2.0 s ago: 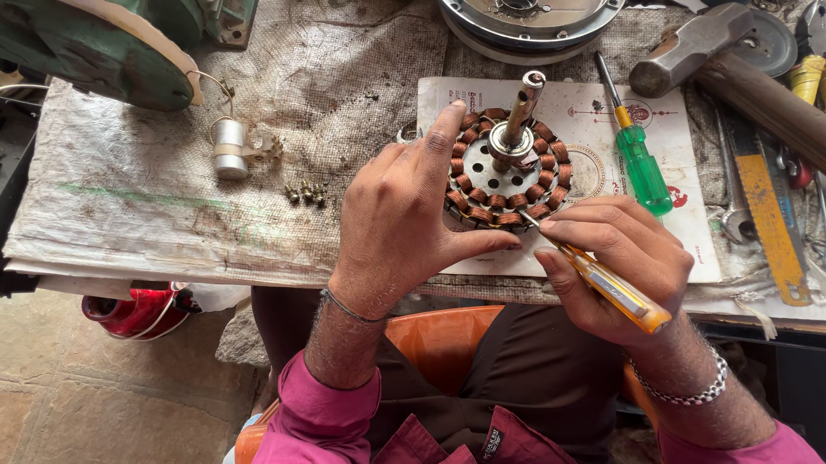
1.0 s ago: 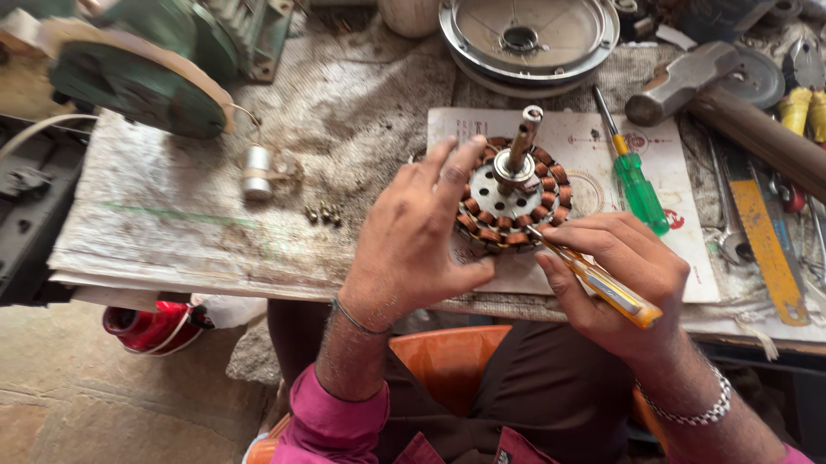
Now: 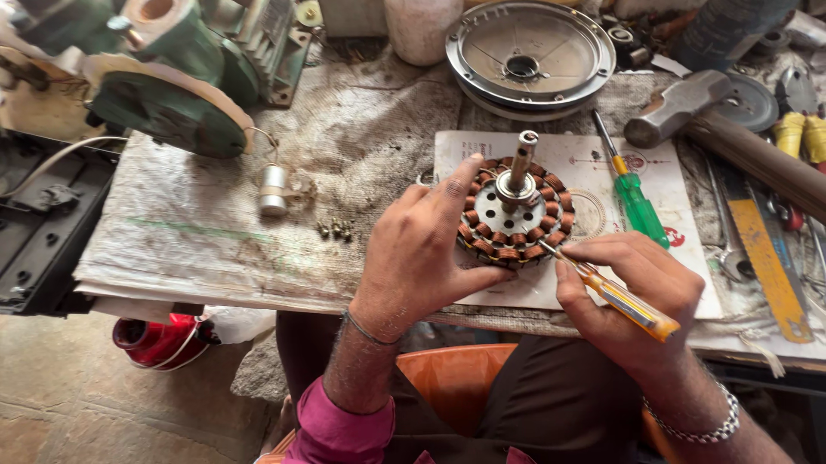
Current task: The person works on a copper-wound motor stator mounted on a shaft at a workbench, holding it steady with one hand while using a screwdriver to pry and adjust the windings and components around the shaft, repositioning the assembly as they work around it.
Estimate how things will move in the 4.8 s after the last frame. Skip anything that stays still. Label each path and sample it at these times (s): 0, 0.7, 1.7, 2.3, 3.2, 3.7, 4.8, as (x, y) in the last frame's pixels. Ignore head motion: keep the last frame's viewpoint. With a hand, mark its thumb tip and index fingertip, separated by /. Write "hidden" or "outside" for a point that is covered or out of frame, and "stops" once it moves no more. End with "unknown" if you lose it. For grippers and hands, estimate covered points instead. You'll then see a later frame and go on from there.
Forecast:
yellow-handled tester screwdriver: (610, 291) (614, 298) (628, 291) (626, 291) (625, 275) (639, 309) (622, 296)
left hand: (506, 278)/(471, 149) (525, 284)/(483, 149) (530, 281)/(482, 151) (529, 282)/(484, 150) (510, 283)/(482, 139) (514, 288)/(483, 142) (518, 293)/(488, 147)
right hand: (564, 262)/(576, 247) (565, 266)/(577, 252) (577, 259)/(590, 244) (578, 258)/(589, 245) (577, 248)/(596, 237) (588, 268)/(599, 260) (570, 265)/(585, 249)

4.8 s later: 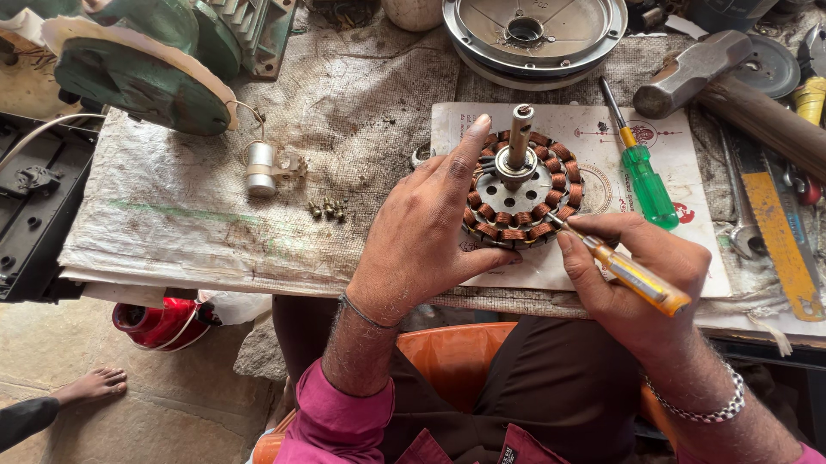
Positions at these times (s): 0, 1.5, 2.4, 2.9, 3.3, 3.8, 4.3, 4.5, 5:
yellow-handled tester screwdriver: (618, 264) (600, 264) (599, 268) (621, 281) stops
left hand: (513, 265)/(478, 114) (507, 269)/(462, 117) (490, 257)/(462, 113) (499, 258)/(461, 113) (515, 261)/(467, 112) (523, 264)/(468, 110) (521, 265)/(472, 112) (518, 268)/(468, 114) (522, 277)/(481, 116)
right hand: (565, 236)/(580, 218) (552, 238)/(565, 221) (553, 241)/(566, 223) (572, 242)/(585, 227) (564, 250)/(576, 234) (565, 245)/(582, 236) (565, 241)/(581, 236) (567, 243)/(579, 238) (566, 243)/(579, 244)

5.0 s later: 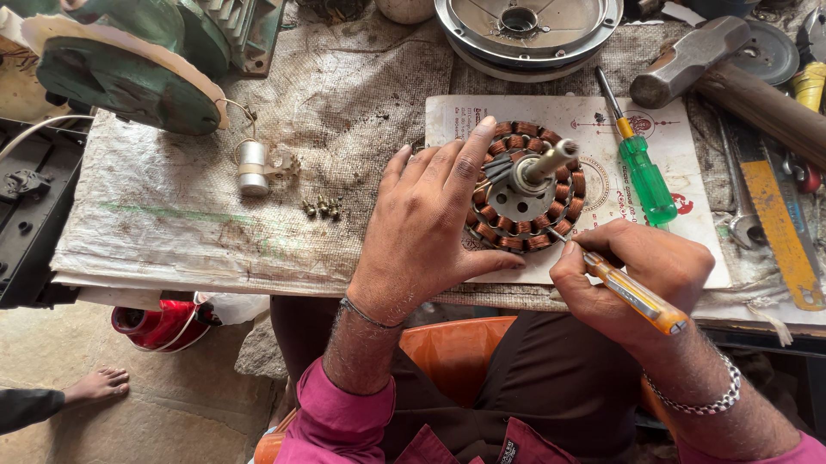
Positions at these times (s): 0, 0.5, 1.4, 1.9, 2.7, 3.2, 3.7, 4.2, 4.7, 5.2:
left hand: (525, 275)/(482, 116) (528, 261)/(462, 108) (530, 256)/(467, 111) stops
right hand: (568, 240)/(581, 241) (566, 238)/(579, 234) (569, 238)/(585, 231) (561, 239)/(579, 232) (559, 235)/(581, 221) (567, 239)/(583, 225) (566, 237)/(585, 220) (569, 239)/(586, 224) (572, 235)/(588, 226) (567, 236)/(583, 231)

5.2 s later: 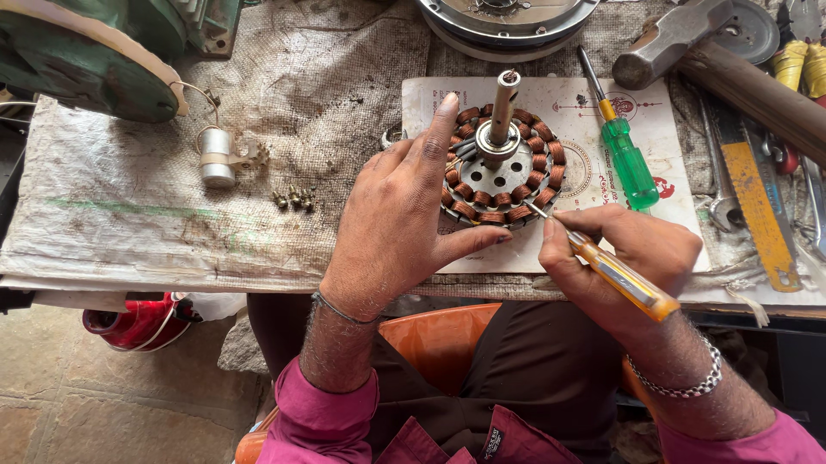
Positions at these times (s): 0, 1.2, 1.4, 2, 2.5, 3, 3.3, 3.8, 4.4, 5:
left hand: (507, 242)/(442, 94) (504, 243)/(441, 92) (501, 243)/(440, 91) (481, 242)/(447, 90) (486, 238)/(446, 92) (498, 236)/(447, 93) (506, 236)/(448, 91) (506, 237)/(448, 90) (487, 237)/(439, 90) (492, 242)/(444, 91)

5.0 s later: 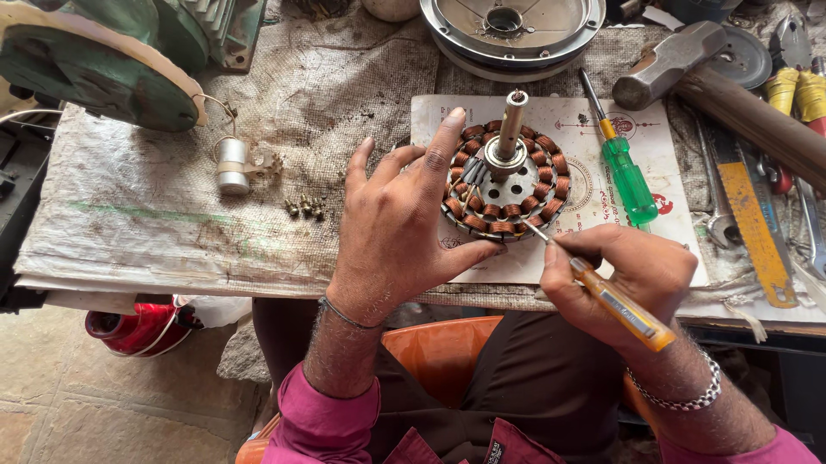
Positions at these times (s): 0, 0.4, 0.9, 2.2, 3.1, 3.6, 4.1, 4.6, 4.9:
yellow-handled tester screwdriver: (598, 284) (587, 279) (587, 280) (612, 275) (599, 270) (602, 277) (603, 272) (595, 285) (583, 279)
right hand: (550, 248)/(564, 237) (542, 245)/(555, 236) (542, 246)/(556, 237) (569, 227)/(578, 233) (547, 235)/(561, 225) (553, 240)/(564, 230) (552, 238)/(565, 229) (548, 252)/(561, 243) (537, 250)/(551, 241)

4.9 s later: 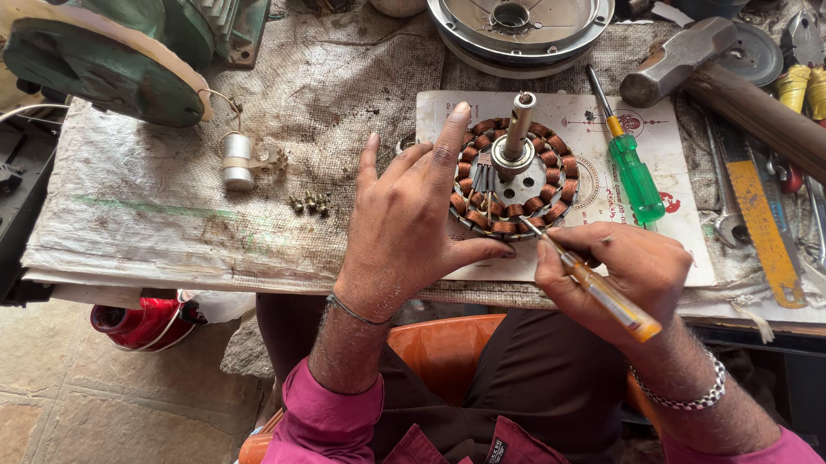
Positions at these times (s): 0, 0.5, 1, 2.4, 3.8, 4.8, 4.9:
yellow-handled tester screwdriver: (589, 277) (608, 264) (609, 263) (598, 271) (608, 239) (602, 237) (600, 235)
left hand: (513, 262)/(456, 105) (508, 259)/(462, 107) (510, 257)/(461, 106) (515, 256)/(464, 105) (514, 266)/(467, 106) (511, 265)/(479, 113) (512, 267)/(480, 114)
right hand: (543, 247)/(557, 238) (557, 230)/(572, 218) (560, 227)/(571, 220) (547, 237)/(560, 224) (565, 210)/(585, 202) (561, 212)/(580, 195) (563, 210)/(581, 193)

